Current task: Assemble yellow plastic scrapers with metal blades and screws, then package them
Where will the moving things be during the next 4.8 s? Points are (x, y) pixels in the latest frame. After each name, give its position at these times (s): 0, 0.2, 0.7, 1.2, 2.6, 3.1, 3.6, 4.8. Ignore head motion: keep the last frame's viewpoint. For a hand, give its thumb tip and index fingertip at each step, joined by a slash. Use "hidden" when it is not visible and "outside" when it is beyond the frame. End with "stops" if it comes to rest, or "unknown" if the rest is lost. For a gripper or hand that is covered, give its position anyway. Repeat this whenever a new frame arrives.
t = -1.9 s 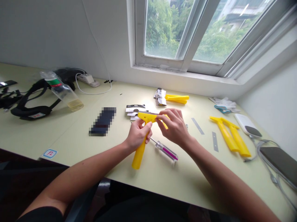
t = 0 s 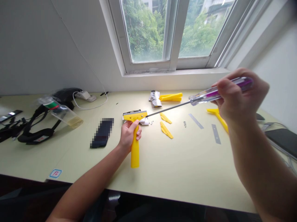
clear and purple screwdriver: (197, 100) (192, 100) (185, 103) (187, 101) (173, 121) (171, 117) (168, 112) (169, 111)
right hand: (217, 82)/(219, 89) (207, 85)/(210, 90) (203, 87)/(205, 92) (205, 83)/(208, 89) (192, 120)/(197, 113) unknown

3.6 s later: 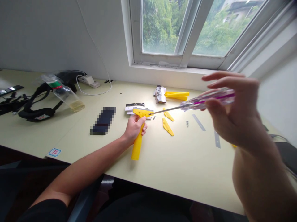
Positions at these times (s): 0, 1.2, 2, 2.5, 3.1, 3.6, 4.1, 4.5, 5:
yellow scraper with fitted blade: (139, 132) (137, 130) (139, 132) (139, 132) (138, 132) (138, 131) (136, 127) (133, 120) (142, 128)
clear and purple screwdriver: (188, 105) (185, 106) (186, 104) (185, 105) (184, 108) (185, 109) (204, 94) (161, 123) (157, 137)
left hand: (149, 117)/(145, 117) (147, 115)/(143, 115) (149, 116)/(145, 116) (149, 117)/(145, 117) (149, 118)/(145, 117) (149, 117)/(145, 117) (138, 110)/(138, 112) (133, 105)/(132, 101) (149, 115)/(149, 112)
right hand: (204, 107)/(209, 82) (197, 101)/(204, 83) (199, 101)/(209, 78) (202, 100)/(209, 76) (198, 103)/(200, 83) (196, 106)/(196, 93) (228, 104)/(233, 99) (171, 124)/(167, 119) (158, 117)/(156, 117)

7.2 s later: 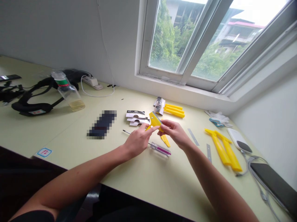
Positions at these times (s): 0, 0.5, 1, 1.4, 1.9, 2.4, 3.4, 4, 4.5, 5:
yellow scraper with fitted blade: (149, 131) (145, 137) (148, 143) (152, 147) (154, 150) (154, 149) (147, 139) (148, 140) (145, 137) (146, 135)
clear and purple screwdriver: (154, 147) (154, 147) (154, 147) (154, 147) (154, 147) (154, 147) (210, 130) (206, 130) (193, 130) (189, 130)
left hand: (150, 134)/(159, 126) (154, 132)/(156, 124) (156, 133)/(157, 125) (159, 141)/(162, 132) (161, 145)/(165, 135) (160, 143)/(163, 132) (153, 131)/(153, 121) (154, 133)/(154, 121) (152, 130)/(150, 119) (151, 128)/(149, 118)
right hand: (161, 124)/(157, 123) (187, 136)/(181, 133) (183, 133)/(183, 133) (171, 139)/(168, 137) (171, 139)/(169, 139) (171, 138)/(170, 137) (244, 131)/(233, 126) (236, 132)/(227, 125) (208, 140)/(226, 127) unknown

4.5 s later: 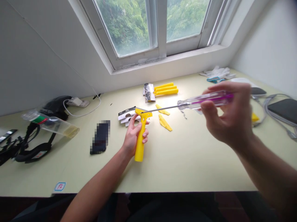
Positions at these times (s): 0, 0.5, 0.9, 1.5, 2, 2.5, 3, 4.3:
yellow scraper with fitted blade: (141, 133) (140, 131) (139, 130) (139, 131) (138, 132) (138, 132) (135, 131) (122, 125)
clear and purple screwdriver: (184, 105) (183, 105) (181, 106) (184, 102) (185, 105) (185, 106) (181, 105) (156, 133)
left hand: (143, 123)/(139, 113) (142, 122)/(137, 113) (141, 122)/(136, 112) (143, 122)/(138, 114) (142, 122)/(137, 114) (141, 121)/(137, 114) (138, 120)/(135, 113) (121, 116)/(115, 107)

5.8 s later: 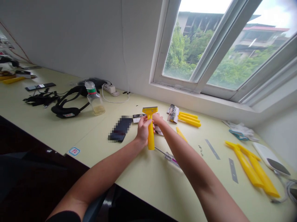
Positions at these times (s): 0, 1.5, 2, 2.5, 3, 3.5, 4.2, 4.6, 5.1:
yellow scraper with fitted blade: (151, 126) (155, 128) (148, 122) (149, 123) (152, 124) (148, 120) (157, 126) (159, 128) (168, 134)
black and white packaging card: (139, 118) (139, 118) (145, 178) (149, 210) (173, 143) (175, 141) (173, 148) (171, 144) (170, 140)
left hand: (153, 120)/(150, 117) (155, 120)/(151, 121) (148, 115)/(144, 117) (150, 116)/(145, 118) (153, 117)/(149, 119) (149, 113)/(145, 115) (159, 122)/(154, 121) (160, 123)/(154, 121) (167, 128)/(165, 123)

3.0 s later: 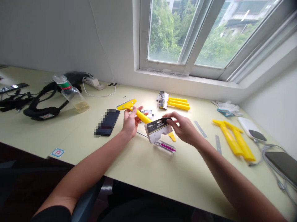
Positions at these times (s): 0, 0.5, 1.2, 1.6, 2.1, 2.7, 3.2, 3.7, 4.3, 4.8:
yellow scraper with fitted blade: (137, 113) (133, 109) (142, 115) (143, 116) (152, 121) (193, 107) (177, 101) (175, 102) stops
black and white packaging card: (159, 129) (161, 127) (159, 134) (157, 131) (155, 127) (181, 97) (166, 99) (164, 100) stops
yellow scraper body without blade: (228, 137) (228, 137) (228, 137) (228, 137) (228, 137) (228, 137) (228, 137) (227, 137) (165, 144) (155, 142)
left hand: (137, 106)/(134, 108) (132, 102)/(130, 104) (143, 110)/(139, 110) (143, 110)/(138, 110) (150, 115)/(149, 110) (150, 115)/(156, 117) (154, 120)/(159, 122) (159, 126)/(161, 125) (167, 132)/(172, 128) (165, 132)/(164, 131)
right hand: (169, 119)/(165, 118) (171, 119)/(170, 120) (159, 122)/(159, 114) (159, 120)/(161, 118) (162, 126)/(166, 122) (184, 91)/(185, 88) (164, 92)/(166, 90) (220, 120)/(226, 121) (173, 135)/(167, 134) (216, 149)/(211, 133)

